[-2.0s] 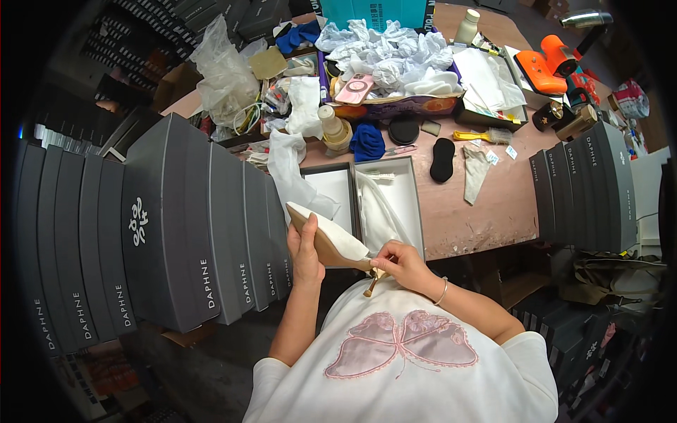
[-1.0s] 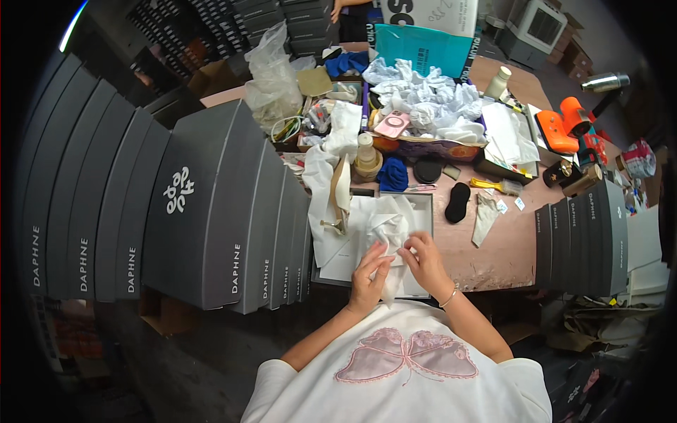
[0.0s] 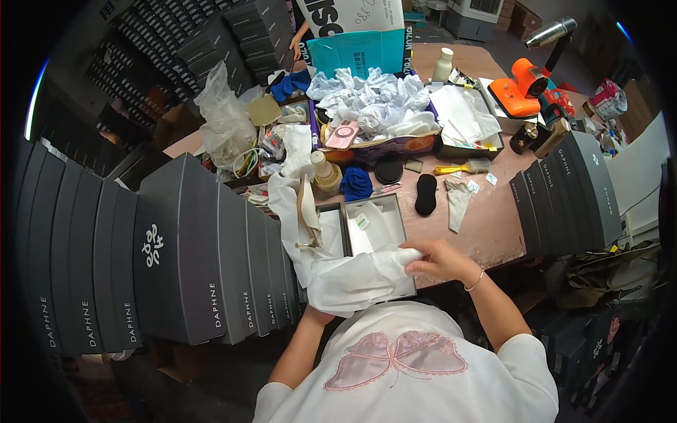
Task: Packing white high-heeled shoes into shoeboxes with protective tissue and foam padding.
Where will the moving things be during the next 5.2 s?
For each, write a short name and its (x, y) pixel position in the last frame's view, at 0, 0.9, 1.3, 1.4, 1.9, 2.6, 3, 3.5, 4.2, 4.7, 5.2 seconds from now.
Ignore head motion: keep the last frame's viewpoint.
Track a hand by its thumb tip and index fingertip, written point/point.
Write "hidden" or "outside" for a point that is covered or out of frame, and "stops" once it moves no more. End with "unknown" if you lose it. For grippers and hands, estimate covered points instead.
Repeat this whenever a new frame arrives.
white high-heeled shoe: hidden (469, 190) (399, 246) (387, 252) (350, 270) (355, 284) (356, 284) (370, 284) (367, 286) stops
white tissue shoe bag: (360, 280) (353, 239) (365, 227) stops
crumpled paper stuffing: hidden hidden (404, 245) (391, 247) (372, 255) (386, 214) stops
left hand: (331, 272)/(346, 261) (359, 263)/(356, 248) (384, 248)/(389, 237) (385, 259)/(392, 248) (360, 286)/(349, 268) (324, 246)/(338, 243) (330, 243)/(333, 239) (344, 237)/(349, 233) (342, 236)/(345, 230) (339, 237)/(344, 235) (339, 239)/(339, 234)
right hand: (410, 265)/(405, 245) (510, 183)/(499, 184) (420, 192)/(418, 198) (399, 204)/(404, 198) (376, 255)/(381, 249) (334, 282)/(342, 275) (338, 291)/(342, 285) (347, 267)/(354, 264) (345, 270)/(346, 266) (340, 264)/(343, 253) (353, 273)/(353, 270)

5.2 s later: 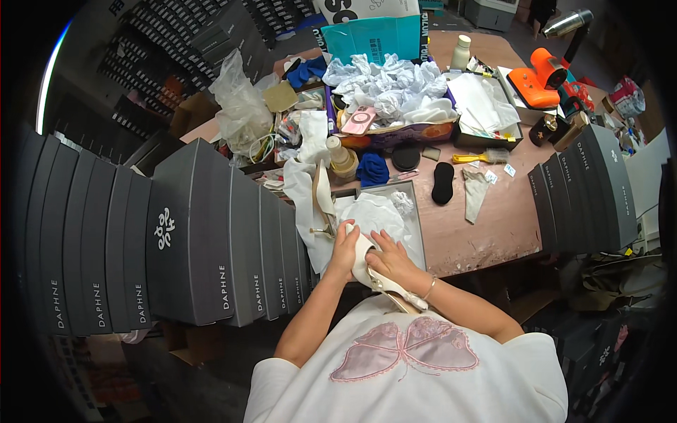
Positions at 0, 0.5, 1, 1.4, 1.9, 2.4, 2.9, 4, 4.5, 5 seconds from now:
white high-heeled shoe: (324, 198) (324, 198) (324, 198) (324, 198) (324, 198) (324, 198) (324, 198) (324, 198) (340, 222) (339, 228)
white high-heeled shoe: (377, 273) (361, 253) (358, 243) (357, 257) (356, 272) (365, 266) (363, 260) (399, 243) (393, 235) (392, 231)
crumpled paper stuffing: (402, 202) (402, 202) (402, 202) (402, 202) (402, 202) (405, 196) (384, 225) hidden hidden hidden
left hand: (353, 226)/(354, 221) (340, 211)/(346, 210) (345, 197)/(357, 196) (350, 199)/(362, 195) (342, 229)/(355, 228) (360, 279)/(362, 262) (368, 277)/(351, 247) (366, 238)/(351, 221) (332, 234)/(321, 216) (341, 235)/(335, 224)
right hand: (366, 260)/(366, 257) (383, 258)/(373, 251) (376, 258)/(365, 245) (356, 266)/(356, 253) (340, 265)/(357, 259) (407, 201)/(404, 193) (398, 232)/(389, 206) (389, 235)/(393, 198) (407, 265)/(392, 256) (405, 243)/(396, 233)

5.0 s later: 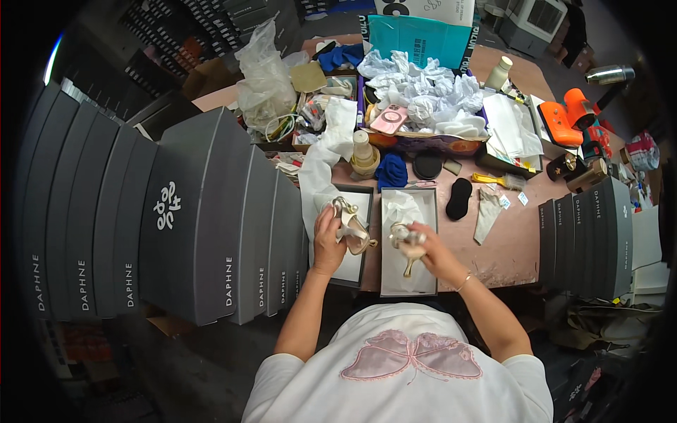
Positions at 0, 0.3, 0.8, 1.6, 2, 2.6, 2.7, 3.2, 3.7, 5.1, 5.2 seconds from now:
white high-heeled shoe: (350, 226) (364, 256) (371, 271) (342, 221) stops
white high-heeled shoe: (405, 239) (417, 255) (412, 271) (391, 260) (389, 250) (385, 254) (385, 257) (383, 287) (396, 272) (376, 275) (385, 276)
black sponge pad: (458, 199) (458, 199) (458, 199) (458, 199) (456, 196) (439, 174) (412, 190) (440, 217) (394, 288) (453, 207) (459, 209)
left hand: (351, 234)/(347, 221) (368, 268)/(373, 249) (377, 274)/(382, 256) (381, 240)/(390, 233) (401, 244)/(398, 234) (395, 249)/(395, 242) (394, 255)/(393, 247) (396, 285)/(393, 276) (389, 299)/(384, 290) (375, 238)/(394, 250) (396, 243)/(402, 255)
right hand: (415, 253)/(408, 242) (420, 248)/(410, 247) (413, 265)/(400, 263) (399, 244)/(402, 243) (445, 202)/(457, 188) (443, 173)/(439, 157) (437, 191)/(425, 173) (451, 229)/(434, 214) (420, 296)/(403, 285) (445, 213)/(449, 192) (433, 225)/(422, 212)

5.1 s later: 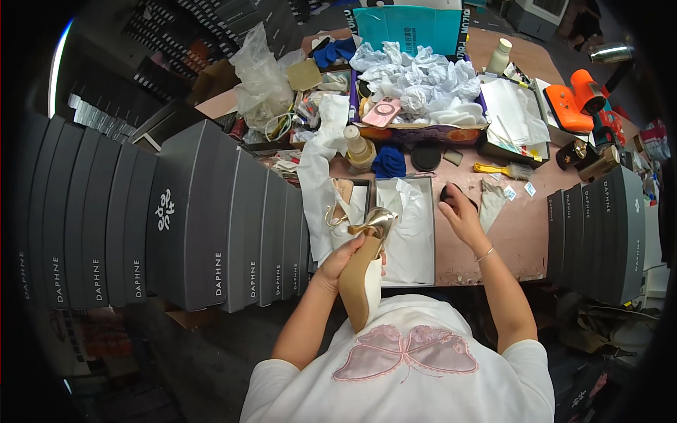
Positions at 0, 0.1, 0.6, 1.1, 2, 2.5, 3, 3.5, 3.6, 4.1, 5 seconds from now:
white high-heeled shoe: (340, 211) (340, 211) (340, 211) (340, 211) (340, 226) (355, 269) (334, 226) stops
white high-heeled shoe: (364, 270) (373, 270) (375, 268) (388, 265) (417, 258) (395, 252) (383, 247) (447, 256) (461, 264) (508, 299) (398, 246)
white tissue shoe bag: (404, 217) (404, 217) (404, 217) (404, 217) (404, 217) (404, 217) (404, 217) (404, 217) (404, 217) (407, 193) (390, 242)
left hand: (363, 233)/(383, 245) (384, 238)/(393, 250) (348, 247)/(370, 247) (382, 285)/(385, 263) (344, 220)/(342, 202) (339, 248)/(363, 232) (352, 231)/(360, 222) (385, 204)/(393, 179) (392, 196)/(406, 181) (388, 141)/(389, 129) (415, 300)/(433, 293)
right hand: (441, 206)/(446, 184) (423, 219)/(414, 206) (418, 229)/(406, 230) (427, 235)/(427, 232) (438, 291)/(436, 251) (415, 284)/(413, 245) (398, 286)/(401, 247) (435, 288)/(432, 260) (449, 291)/(442, 266) (505, 323)/(479, 273) (413, 285)/(412, 270)

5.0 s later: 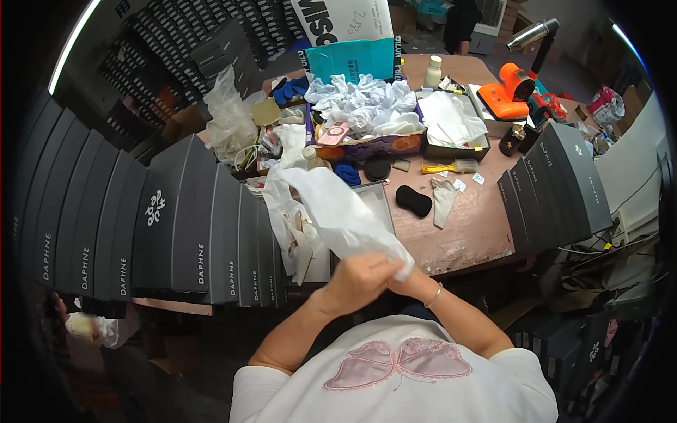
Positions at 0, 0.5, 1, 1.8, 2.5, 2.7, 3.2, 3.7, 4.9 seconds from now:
white high-heeled shoe: (300, 252) (300, 252) (300, 252) (300, 252) (300, 252) (300, 252) (301, 238) (355, 278) (325, 267)
white high-heeled shoe: (354, 220) (439, 235) (423, 193) (390, 205) (381, 220) (376, 221) (367, 217) (367, 217) hidden
white tissue shoe bag: (347, 217) (399, 204) (420, 203) (378, 198) (368, 224) (363, 220) (351, 212) stops
white tissue shoe bag: (280, 211) (280, 211) (280, 211) (280, 211) (280, 211) (280, 211) (280, 211) (280, 211) (299, 246)
left hand: (382, 271)/(395, 258) (413, 234)/(417, 218) (439, 306)/(456, 283) (393, 250)/(391, 235) (370, 229)/(376, 230) (314, 231)/(314, 225) (316, 266)/(301, 251) (330, 249)/(335, 220) (303, 275)/(289, 256)
right hand: (379, 268)/(377, 257) (435, 228)/(418, 229) (402, 223)/(396, 215) (430, 231)/(416, 222) (382, 250)/(388, 231) (366, 262)/(371, 236) (377, 260)/(375, 232) (384, 291)/(374, 270) (346, 266)/(338, 271)

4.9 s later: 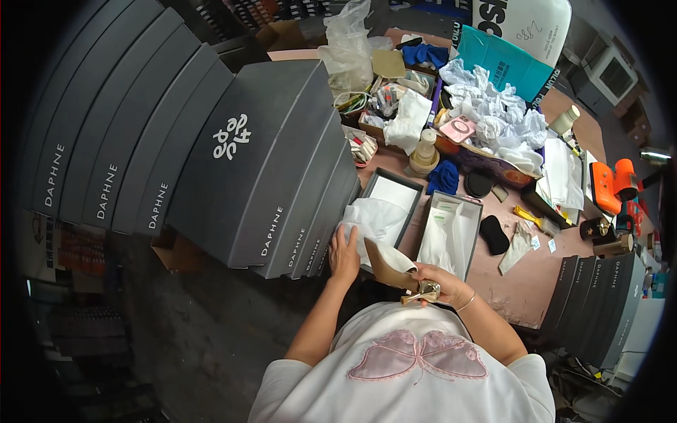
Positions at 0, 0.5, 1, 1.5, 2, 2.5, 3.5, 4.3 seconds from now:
white high-heeled shoe: (398, 271) (432, 271) (450, 264) (497, 228) (501, 238) (488, 262) (458, 223) hidden
white tissue shoe bag: (370, 222) (391, 205) (410, 209) (458, 217) (471, 241) (452, 269) (448, 236) (446, 246)
gray shoebox lid: (383, 211) (383, 211) (383, 211) (383, 211) (383, 211) (383, 211) (383, 211) (406, 223)
left hand: (358, 251)/(355, 228) (378, 226)/(380, 216) (413, 236)/(419, 225) (446, 284)/(453, 276) (424, 270)/(420, 236) (410, 262)/(438, 208) (442, 239)/(444, 237) (393, 264)/(385, 265)
right hand: (415, 276)/(401, 273) (438, 283)/(421, 275) (457, 262)/(436, 262) (450, 249)/(447, 233) (442, 245)/(452, 224) (472, 296)/(461, 260) (445, 244)/(464, 230) (459, 262)/(472, 240)

